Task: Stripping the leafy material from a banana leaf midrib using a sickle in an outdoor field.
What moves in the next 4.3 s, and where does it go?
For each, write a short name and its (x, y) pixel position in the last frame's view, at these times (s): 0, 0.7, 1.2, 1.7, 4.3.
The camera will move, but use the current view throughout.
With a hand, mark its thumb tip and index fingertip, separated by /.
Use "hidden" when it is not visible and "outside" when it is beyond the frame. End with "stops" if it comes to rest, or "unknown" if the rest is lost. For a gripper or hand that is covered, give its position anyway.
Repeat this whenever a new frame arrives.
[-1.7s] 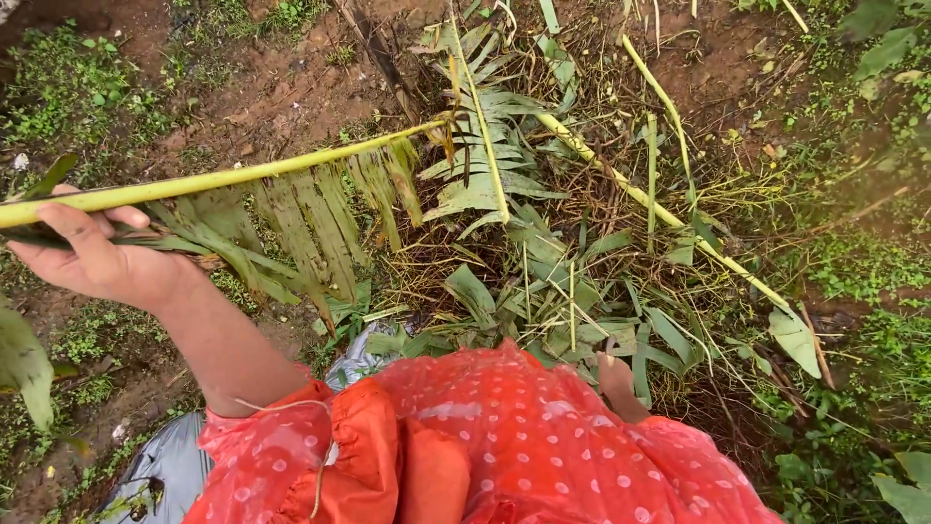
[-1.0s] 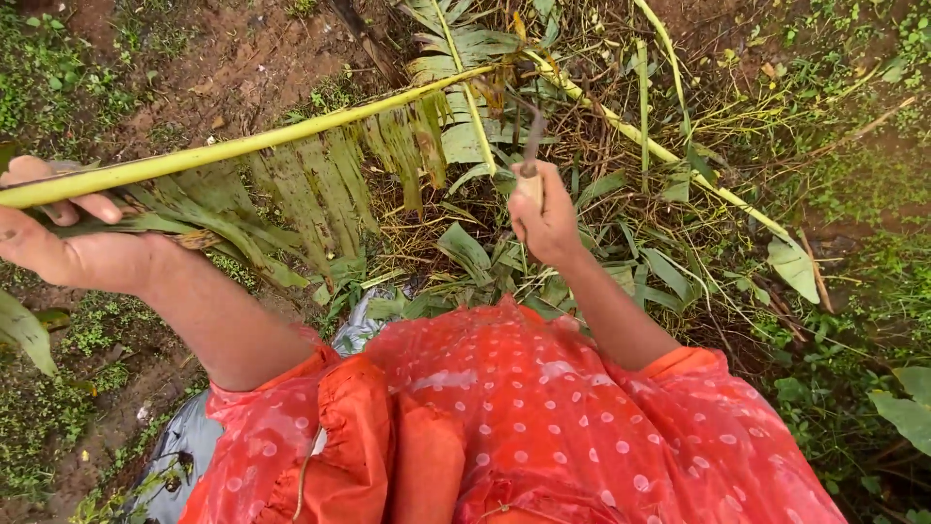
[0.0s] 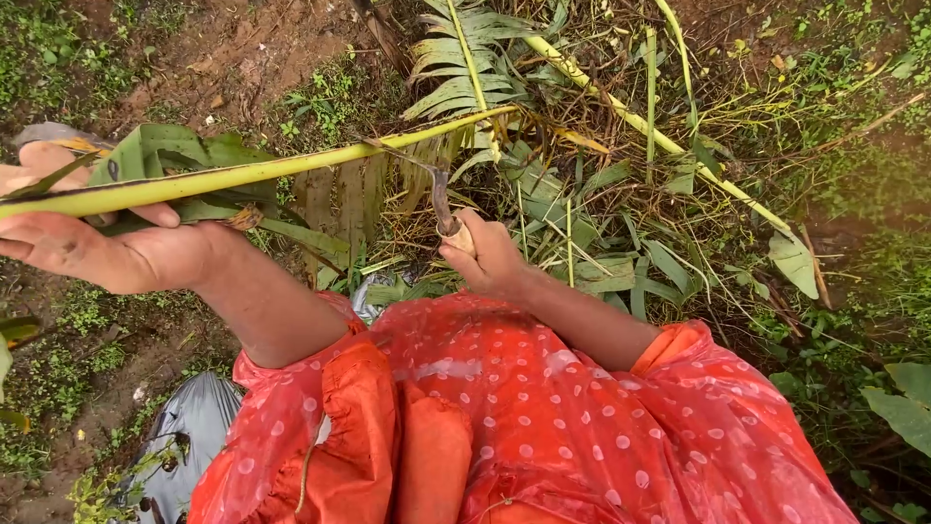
torn banana leaf with thick midrib: (240, 178) (252, 194) (260, 204) (229, 154) (401, 241)
sickle with wooden handle: (441, 196) (464, 197) (478, 207) (606, 233) hidden
left hand: (50, 233)/outside (26, 250)/(68, 221) (1, 277)/(40, 244) outside/(18, 259) (440, 233)/(424, 231)
right hand: (444, 248)/(446, 241) (468, 245)/(475, 242) (482, 243)/(486, 244) (596, 242)/(597, 259) (579, 317)/(590, 323)

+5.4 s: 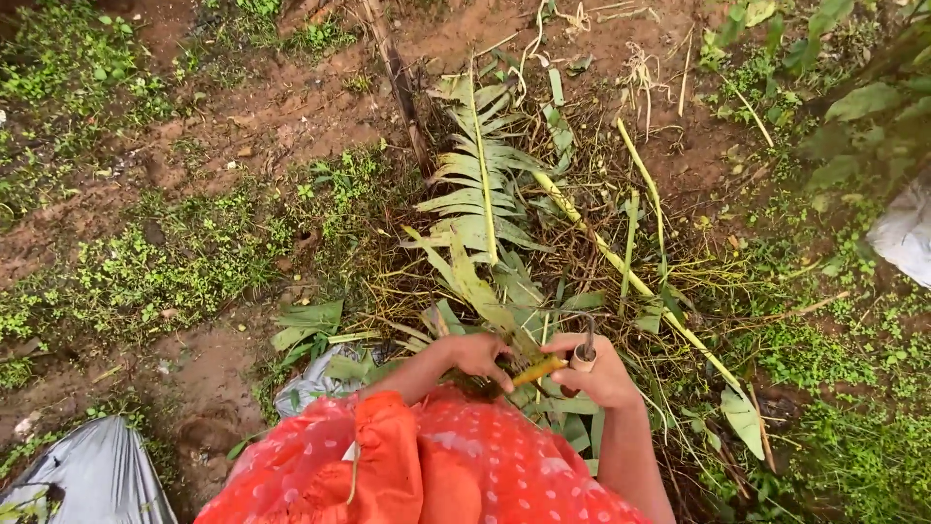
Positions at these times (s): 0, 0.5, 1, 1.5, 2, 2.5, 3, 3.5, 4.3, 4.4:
torn banana leaf with thick midrib: (512, 349) (533, 355) (508, 350) (505, 348) (498, 350) (497, 346) (505, 350) (493, 341) (458, 302) (458, 305)
sickle with wooden handle: (588, 341) (565, 328) (525, 327) (517, 328) (510, 327) (511, 331) (518, 339) (502, 331) (478, 286) (476, 289)
left hand: (514, 393)/(509, 371) (517, 369)/(529, 345) (507, 361)/(507, 343) (494, 352)/(502, 346) (499, 351)/(502, 343) (496, 348)/(505, 341) (504, 355)/(507, 350) (488, 340)/(494, 338) (458, 302)/(464, 298) (458, 304)/(464, 300)
right hand: (549, 375)/(545, 347) (532, 368)/(544, 358) (503, 356)/(514, 352) (500, 360)/(511, 356) (496, 361)/(511, 358) (495, 356)/(510, 355) (501, 358)/(507, 357) (488, 348)/(495, 351) (459, 311)/(469, 312) (457, 315)/(468, 315)

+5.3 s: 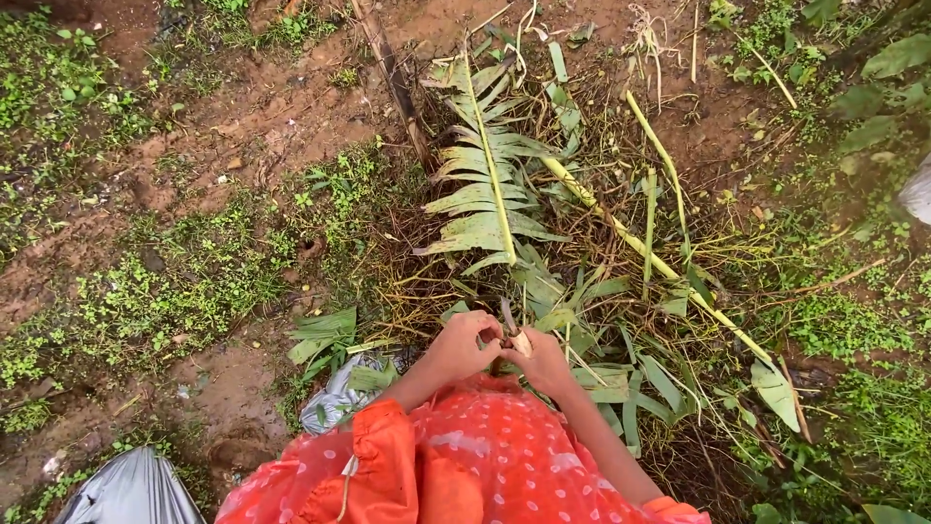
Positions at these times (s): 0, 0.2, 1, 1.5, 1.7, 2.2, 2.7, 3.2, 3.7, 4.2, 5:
torn banana leaf with thick midrib: (502, 344) (502, 345) (534, 366) (583, 388) (594, 394) (602, 393) stops
sickle with wooden handle: (511, 323) (508, 323) (550, 338) (610, 357) (623, 364) (628, 364) (626, 362) (624, 359) (632, 359) (625, 360) (625, 362)
left hand: (498, 342)/(497, 339) (502, 350)/(501, 341) (528, 364)/(535, 351) (569, 388)/(574, 381) (582, 394)/(584, 389) (594, 395)/(595, 391) (599, 398)/(594, 391) (598, 397)/(592, 385) (595, 391)/(590, 383) (598, 393)/(594, 389) (599, 394)/(595, 389)
right hand: (497, 352)/(511, 350) (494, 353)/(513, 354) (533, 367)/(544, 365) (591, 388)/(599, 383) (604, 395)/(610, 388) (613, 398)/(615, 388) (612, 392)/(614, 381) (611, 390)/(612, 380) (621, 388)/(621, 380) stops

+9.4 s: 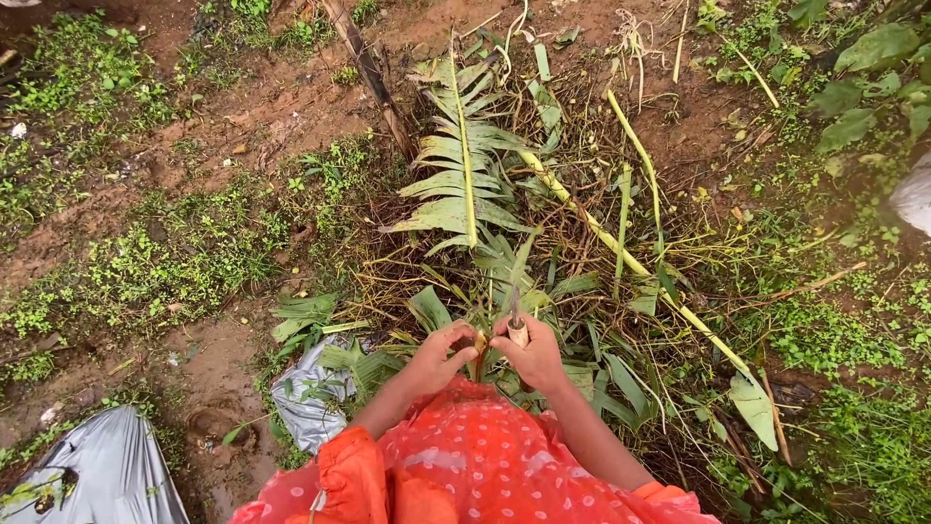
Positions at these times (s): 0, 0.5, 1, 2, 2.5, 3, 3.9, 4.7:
torn banana leaf with thick midrib: (482, 344) (482, 337) (460, 281) (465, 260) (465, 264) (468, 263) (484, 259) (497, 272)
sickle with wooden handle: (515, 313) (517, 305) (560, 285) (485, 317) (479, 317) (477, 314) (481, 304) (492, 307)
left hand: (479, 345)/(478, 348) (483, 345)/(480, 338) (462, 307)/(464, 300) (441, 276)/(443, 258) (439, 285)/(442, 267) (449, 279)/(446, 269) (465, 278)/(459, 273) (475, 277)/(472, 275)
right hand: (490, 338)/(501, 334) (491, 329)/(501, 323) (536, 309)/(529, 300) (467, 353)/(471, 338) (456, 355)/(458, 351) (459, 350)/(465, 333) (471, 340)/(476, 328) (475, 344)/(481, 332)

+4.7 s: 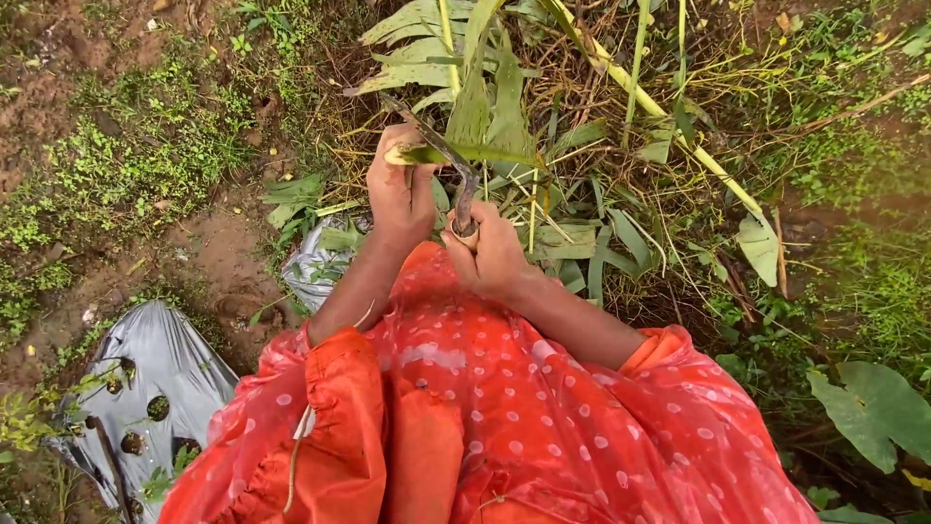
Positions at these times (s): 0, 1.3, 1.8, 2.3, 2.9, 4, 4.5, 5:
torn banana leaf with thick midrib: (458, 143) (438, 144) (431, 131) (407, 164) (411, 142) (454, 192) (453, 179) (462, 153)
sickle with wooden handle: (465, 183) (453, 198) (445, 185) (440, 197) (443, 197) (465, 228) (470, 215) (479, 204)
left hand: (430, 153)/(428, 150) (422, 161)/(416, 157) (426, 166)/(412, 153) (427, 182)/(410, 165) (432, 176)/(421, 158) (449, 222)/(451, 223) (452, 203)/(454, 194) (450, 186)/(454, 181)
right hand: (449, 230)/(455, 214) (439, 244)/(444, 229) (434, 229)/(438, 215) (431, 232)/(434, 218) (438, 226)/(437, 219) (469, 249)/(479, 258) (471, 234)/(482, 250) (480, 222)/(487, 247)

